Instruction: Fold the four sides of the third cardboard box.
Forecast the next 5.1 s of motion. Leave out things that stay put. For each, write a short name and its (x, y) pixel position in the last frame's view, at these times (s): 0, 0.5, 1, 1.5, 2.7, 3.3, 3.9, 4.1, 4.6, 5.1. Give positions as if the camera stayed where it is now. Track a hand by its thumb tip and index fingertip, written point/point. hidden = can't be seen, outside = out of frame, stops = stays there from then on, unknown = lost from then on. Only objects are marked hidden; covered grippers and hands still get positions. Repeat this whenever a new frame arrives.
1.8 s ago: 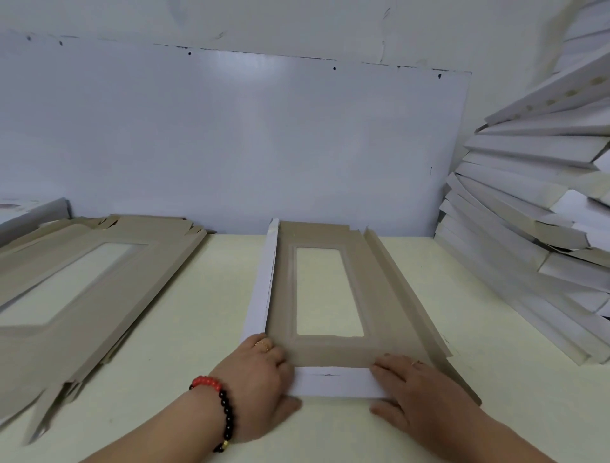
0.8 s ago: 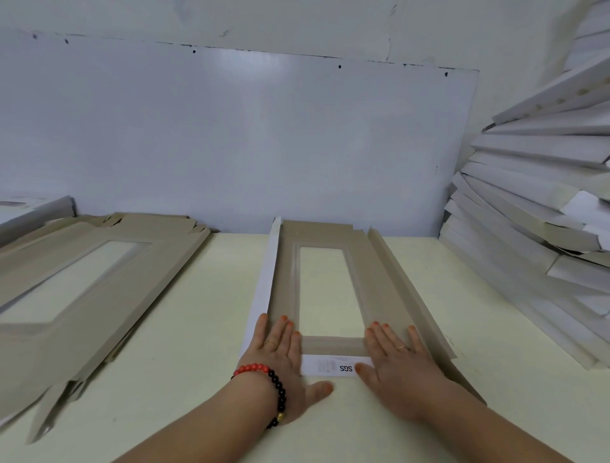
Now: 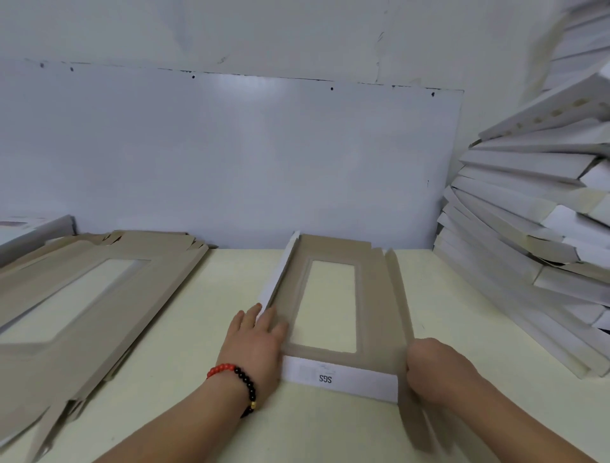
white and brown cardboard box with window: (334, 310) (315, 317) (328, 317) (348, 318) (335, 311) (358, 317) (344, 307) (342, 310) (323, 303) (328, 299)
left hand: (278, 347)/(287, 319) (351, 420)/(351, 395) (311, 371)/(349, 373) (306, 368)/(312, 358) (288, 391)/(309, 388) (286, 422)/(299, 411) (321, 411)/(316, 385) (307, 377)/(303, 378) (316, 354)/(319, 307) (324, 358)/(309, 326)
right hand: (422, 366)/(420, 371) (378, 404)/(375, 422) (388, 353)/(386, 350) (323, 392)/(337, 375) (370, 426)/(352, 382) (347, 421)/(323, 394) (416, 382)/(386, 376) (402, 382)/(405, 381) (358, 367)/(368, 330) (339, 360)/(337, 329)

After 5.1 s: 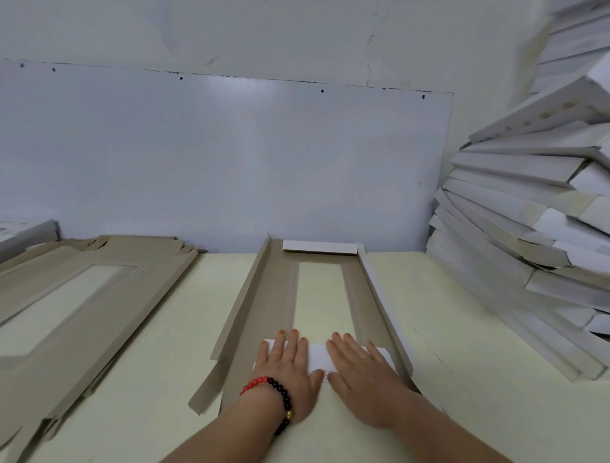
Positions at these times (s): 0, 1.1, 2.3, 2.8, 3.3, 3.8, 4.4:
left hand: (316, 366)/(300, 333) (287, 371)/(294, 369) (317, 362)/(307, 337) (276, 371)/(282, 330) (293, 368)/(283, 376) (309, 404)/(297, 396) (292, 364)/(297, 358)
right hand: (331, 368)/(329, 335) (370, 370)/(368, 333) (329, 361)/(325, 339) (365, 360)/(363, 332) (367, 356)/(368, 360) (358, 422)/(360, 409) (367, 357)/(355, 359)

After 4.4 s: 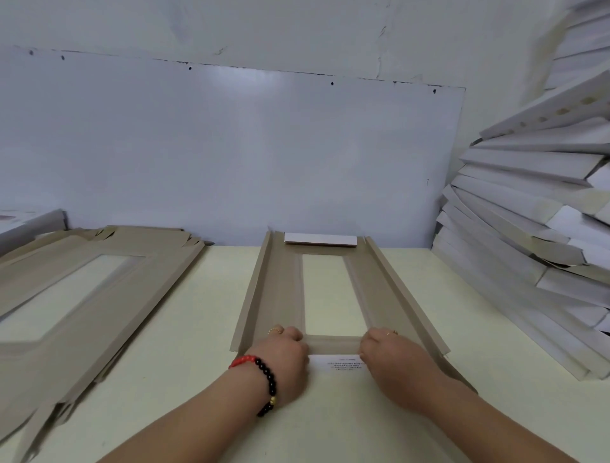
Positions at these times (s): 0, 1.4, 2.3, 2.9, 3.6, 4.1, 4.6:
left hand: (300, 356)/(304, 350) (300, 349)/(285, 327) (294, 364)/(303, 350) (284, 400)/(283, 366) (255, 338)/(266, 343) (258, 345)/(258, 334) (256, 338)/(260, 333)
right hand: (375, 350)/(362, 353) (398, 358)/(379, 337) (385, 367)/(368, 345) (423, 395)/(408, 396) (420, 360)/(407, 372) (408, 356)/(406, 352) (406, 365)/(399, 349)

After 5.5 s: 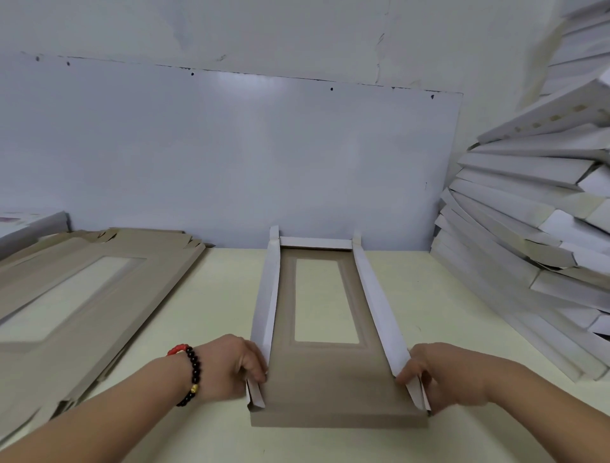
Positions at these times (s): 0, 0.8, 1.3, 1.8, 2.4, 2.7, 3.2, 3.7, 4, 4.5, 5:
left hand: (249, 381)/(267, 376) (255, 390)/(261, 392) (309, 404)/(276, 370) (309, 420)/(275, 368) (278, 367)/(272, 362) (273, 360)/(269, 364) (262, 376)/(290, 340) (265, 408)/(285, 340) (271, 355)/(279, 329) (272, 341)/(277, 337) (278, 366)/(269, 370)
right hand: (426, 406)/(393, 382) (422, 374)/(402, 383) (425, 392)/(408, 395) (405, 373)/(396, 379) (399, 363)/(397, 370) (392, 361)/(391, 364) (436, 401)/(388, 363) (415, 403)/(384, 365) (395, 360)/(382, 354) (390, 345)/(391, 355) (375, 363)/(397, 371)

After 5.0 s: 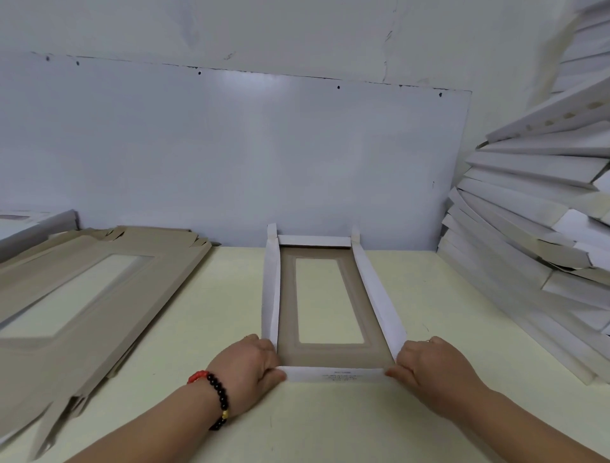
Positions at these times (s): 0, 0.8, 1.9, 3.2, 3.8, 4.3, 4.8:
left hand: (285, 365)/(276, 369) (347, 384)/(359, 362) (350, 377)/(355, 363) (286, 384)/(265, 347) (284, 375)/(252, 362) (265, 373)/(256, 361) (282, 365)/(283, 351)
right hand: (383, 363)/(405, 372) (412, 373)/(374, 360) (371, 371)/(371, 368) (378, 360)/(363, 364) (378, 361)/(363, 365) (379, 361)/(366, 370) (378, 363)/(369, 370)

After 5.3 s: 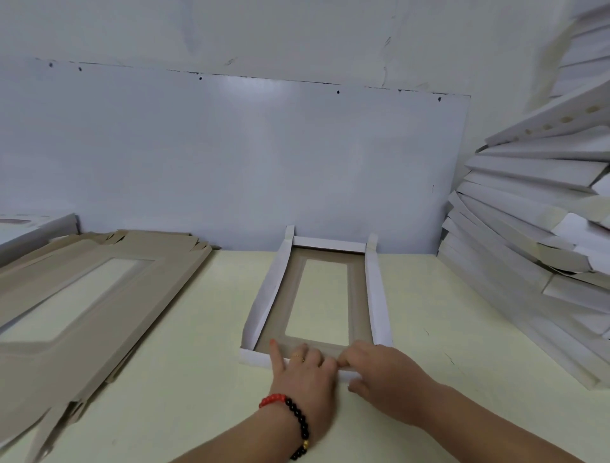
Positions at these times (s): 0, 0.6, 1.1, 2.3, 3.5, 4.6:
white and brown cardboard box with window: (319, 303) (310, 302) (357, 316) (320, 303) (343, 309) (346, 314)
left hand: (319, 381)/(326, 362) (378, 391)/(351, 366) (296, 376)/(288, 377) (320, 346)/(334, 339) (313, 404)/(324, 399) (305, 381)/(316, 383)
right hand: (346, 379)/(340, 361) (362, 362)/(353, 362) (364, 356)/(358, 355) (397, 368)/(403, 373) (378, 377)/(369, 376) (358, 427)/(339, 414)

